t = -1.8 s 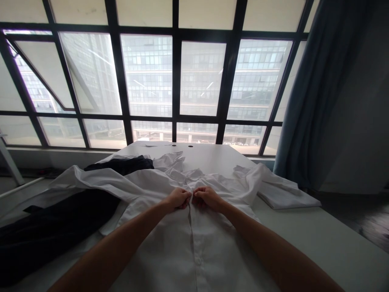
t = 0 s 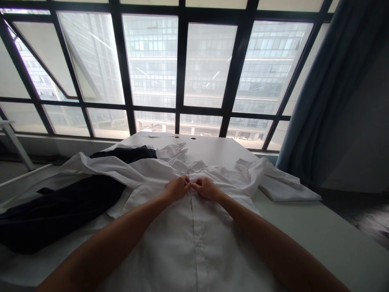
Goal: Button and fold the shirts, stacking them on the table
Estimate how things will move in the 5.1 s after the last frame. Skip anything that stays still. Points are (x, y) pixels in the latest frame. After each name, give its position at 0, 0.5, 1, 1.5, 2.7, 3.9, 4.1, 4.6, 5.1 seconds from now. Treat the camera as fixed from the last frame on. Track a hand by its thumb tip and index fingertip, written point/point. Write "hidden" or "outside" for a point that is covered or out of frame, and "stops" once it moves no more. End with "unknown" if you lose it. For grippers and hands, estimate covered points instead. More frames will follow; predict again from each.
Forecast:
white button-up shirt: (193, 217) (196, 225) (197, 228) (198, 224) (195, 221) (196, 209) (195, 202) (195, 216) (192, 222)
left hand: (190, 185)/(189, 184) (191, 205)/(191, 210) (198, 206)/(191, 211) (200, 204)/(192, 211) unknown
right hand: (191, 186)/(196, 191) (195, 211)/(200, 216) (198, 211)/(197, 213) (196, 206)/(198, 208) (197, 200)/(197, 203) (198, 189)/(199, 192) (199, 189)/(200, 192) (202, 191)/(204, 182) unknown

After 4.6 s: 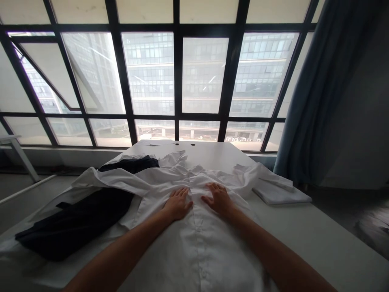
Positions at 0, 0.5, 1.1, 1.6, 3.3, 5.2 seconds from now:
white button-up shirt: (197, 221) (194, 226) (191, 209) (189, 191) (190, 211) (191, 207)
left hand: (191, 200)/(190, 191) (181, 196)/(180, 191) (169, 169)/(168, 170) (169, 147)/(167, 145) (151, 139)/(150, 138) (174, 166)/(174, 168)

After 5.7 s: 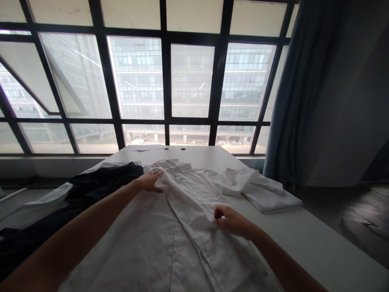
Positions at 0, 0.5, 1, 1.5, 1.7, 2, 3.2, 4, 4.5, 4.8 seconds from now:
white button-up shirt: (176, 225) (176, 221) (175, 220) (176, 219) (177, 216) (178, 214) (177, 214) (176, 217) (178, 216) (175, 215)
left hand: (161, 191)/(162, 172) (137, 181)/(146, 181) (136, 184)/(145, 182) (143, 189)/(144, 184) (158, 169)/(151, 172) (160, 171)/(152, 171) (153, 166)/(151, 167) (151, 191)/(149, 183) (151, 193)/(149, 186) (151, 193)/(150, 186)
right hand: (218, 223)/(215, 221) (218, 234)/(214, 229) (215, 238)/(211, 235) (211, 237)/(215, 235) (207, 230)/(213, 230) (210, 230)/(213, 231) (205, 247)/(198, 229) (203, 228)/(204, 211) unknown

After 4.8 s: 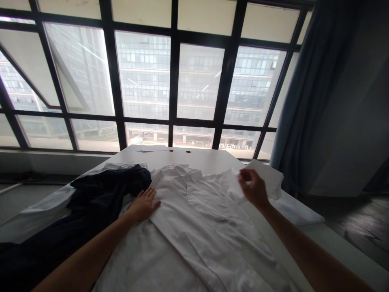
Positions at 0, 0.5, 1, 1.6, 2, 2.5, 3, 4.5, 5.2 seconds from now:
white button-up shirt: (188, 229) (189, 233) (191, 246) (194, 251) (191, 247) (192, 248) (189, 243) (195, 239) (191, 236)
left hand: (159, 201)/(158, 192) (159, 201)/(158, 192) (158, 193)/(161, 202) outside/(166, 240) (138, 273)/(152, 234) outside/(141, 255) (152, 280)/(162, 232) (168, 255)/(175, 235) (172, 216)/(171, 218)
right hand: (239, 177)/(239, 174) (212, 218)/(211, 195) (198, 223)/(200, 224) (231, 210)/(221, 203) (241, 206)/(237, 209) (240, 208)/(236, 211) (211, 202)/(212, 194) (221, 181)/(222, 183) (219, 180)/(220, 182)

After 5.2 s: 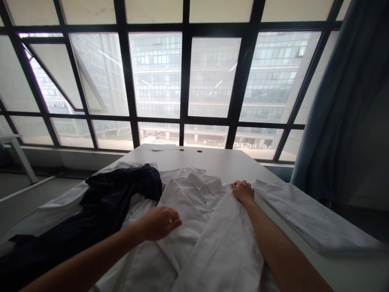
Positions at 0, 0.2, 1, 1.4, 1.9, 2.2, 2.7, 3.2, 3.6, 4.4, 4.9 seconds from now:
white button-up shirt: (201, 243) (201, 242) (203, 245) (201, 236) (198, 236) (199, 234) (204, 244) (208, 248) (209, 253) (217, 260) (218, 258)
left hand: (179, 223)/(178, 223) (175, 186)/(172, 186) (171, 183)/(167, 189) (169, 176)/(167, 179) (163, 198)/(160, 190) (161, 193)/(161, 191) (152, 215)/(152, 202) (136, 237)/(135, 238) (142, 230)/(141, 231) (161, 278)/(144, 287) outside
right hand: (232, 184)/(234, 185) (233, 185)/(235, 186) (229, 202)/(233, 193) (225, 198)/(228, 190) (221, 209)/(224, 198) (216, 207)/(220, 197) (236, 233)/(234, 217) (268, 239)/(269, 223) (286, 271)/(270, 249) (282, 271)/(268, 251) (282, 270)/(269, 252)

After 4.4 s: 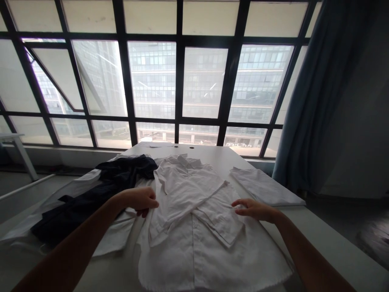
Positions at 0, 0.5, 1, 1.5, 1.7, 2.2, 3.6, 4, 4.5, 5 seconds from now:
white button-up shirt: (196, 213) (198, 214) (195, 213) (191, 213) (192, 215) (191, 216) (193, 220) (190, 213) stops
left hand: (158, 210)/(149, 212) (192, 228)/(185, 233) (179, 229)/(185, 211) (181, 235)/(186, 215) (181, 237)/(187, 215) (181, 241)/(186, 214) unknown
right hand: (234, 212)/(231, 208) (234, 211)/(231, 207) (217, 201)/(216, 203) (195, 226)/(187, 222) (193, 224)/(187, 220) (194, 245)/(187, 234) (197, 223)/(194, 215) (189, 232)/(185, 212) (185, 236)/(181, 214) (185, 237)/(181, 215)

